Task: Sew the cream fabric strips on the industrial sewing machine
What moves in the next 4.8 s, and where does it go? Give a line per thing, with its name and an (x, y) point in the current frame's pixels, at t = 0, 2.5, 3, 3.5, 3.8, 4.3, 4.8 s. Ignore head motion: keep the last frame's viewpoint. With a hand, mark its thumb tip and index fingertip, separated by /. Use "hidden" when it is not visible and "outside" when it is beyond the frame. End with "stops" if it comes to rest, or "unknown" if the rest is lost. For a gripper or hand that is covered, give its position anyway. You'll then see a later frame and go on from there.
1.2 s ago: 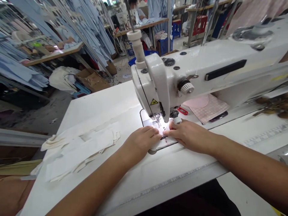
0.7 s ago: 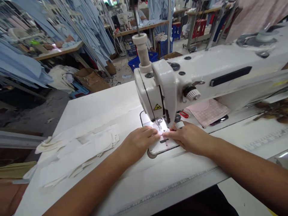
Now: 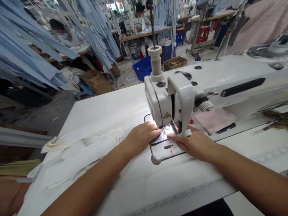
cream fabric strip: hidden (106, 199) (79, 187) (139, 169) (173, 160) (169, 156) (169, 156)
right hand: (175, 140)/(170, 140) (193, 159)/(186, 154) (176, 148)/(171, 140) (173, 150)/(168, 142) (172, 148)/(167, 143) (173, 155)/(165, 142) (173, 156)/(166, 140)

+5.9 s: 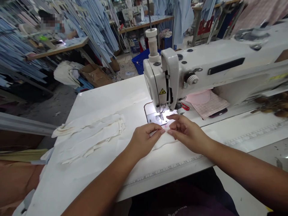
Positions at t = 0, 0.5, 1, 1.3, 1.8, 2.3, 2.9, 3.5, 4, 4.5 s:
cream fabric strip: (165, 136) (164, 134) (160, 130) (158, 125) (158, 123) (161, 123) (164, 121) (163, 119) (163, 120) (162, 121)
left hand: (163, 130)/(163, 133) (161, 128)/(162, 131) (158, 125)/(158, 125) (158, 120)/(156, 119) (157, 118)/(155, 117) (156, 120)/(158, 123) (163, 124)/(161, 124) (162, 118)/(160, 121) (160, 122)/(161, 124) (160, 129)/(163, 130)
right hand: (170, 131)/(166, 119) (168, 129)/(164, 122) (170, 133)/(165, 129) (167, 129)/(164, 124) (167, 128)/(163, 121) (171, 126)/(165, 126) (166, 123)/(166, 124) (166, 122)/(165, 123) (168, 122)/(168, 125) (169, 128)/(167, 129)

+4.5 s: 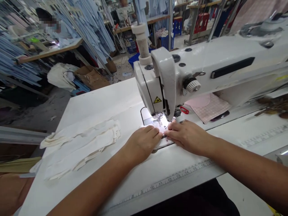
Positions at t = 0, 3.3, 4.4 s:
cream fabric strip: hidden (94, 214) (159, 150)
left hand: (158, 137)/(161, 137) outside (159, 143)/(150, 152)

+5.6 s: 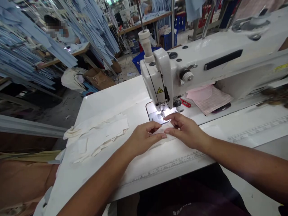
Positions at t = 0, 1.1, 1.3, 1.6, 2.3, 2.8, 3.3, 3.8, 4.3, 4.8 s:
cream fabric strip: (162, 134) (160, 135) (161, 134) (161, 134) (161, 132) (160, 125) (160, 123) (162, 121) (165, 119) (165, 119)
left hand: (165, 133)/(160, 135) (160, 124)/(158, 130) (160, 125)/(158, 130) (162, 124)/(160, 129) (162, 125)/(162, 128) (161, 117)/(160, 122) (160, 116)/(160, 120) (159, 118)/(162, 121) (162, 123)/(163, 126) (162, 125)/(164, 128)
right hand: (165, 129)/(163, 120) (167, 126)/(166, 119) (167, 126)/(164, 120) (166, 127)/(165, 119) (169, 130)/(168, 135) (168, 127)/(167, 126) (168, 126)/(167, 125) (172, 125)/(165, 125) (175, 122)/(166, 123) (176, 123)/(168, 127)

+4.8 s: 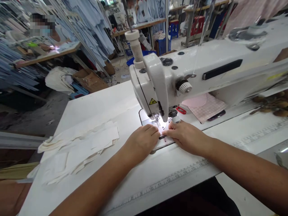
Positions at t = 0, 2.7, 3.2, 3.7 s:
cream fabric strip: hidden (77, 160) (155, 173) (151, 183)
left hand: (157, 136)/(159, 139) (75, 160)/(83, 153) outside outside/(57, 215)
right hand: (172, 133)/(163, 137) (203, 144)/(196, 136) unknown

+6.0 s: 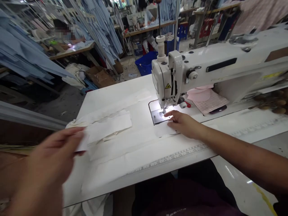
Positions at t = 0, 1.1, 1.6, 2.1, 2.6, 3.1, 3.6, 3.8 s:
cream fabric strip: (130, 145) (164, 130) (165, 128) (165, 128) (164, 128) (162, 122) (162, 119) (162, 118)
left hand: (83, 130)/(82, 129) (163, 124)/(160, 131) (164, 124)/(156, 133) (163, 122)/(162, 127) (163, 121)/(162, 124) (163, 116)/(160, 117) (162, 113)/(158, 114) (162, 113)/(158, 114)
right hand: (168, 124)/(164, 118) (168, 123)/(165, 113) (169, 121)/(165, 115) (168, 120)/(166, 113) (170, 123)/(166, 115) (171, 122)/(171, 124) (170, 121)/(168, 119) (169, 121)/(167, 119)

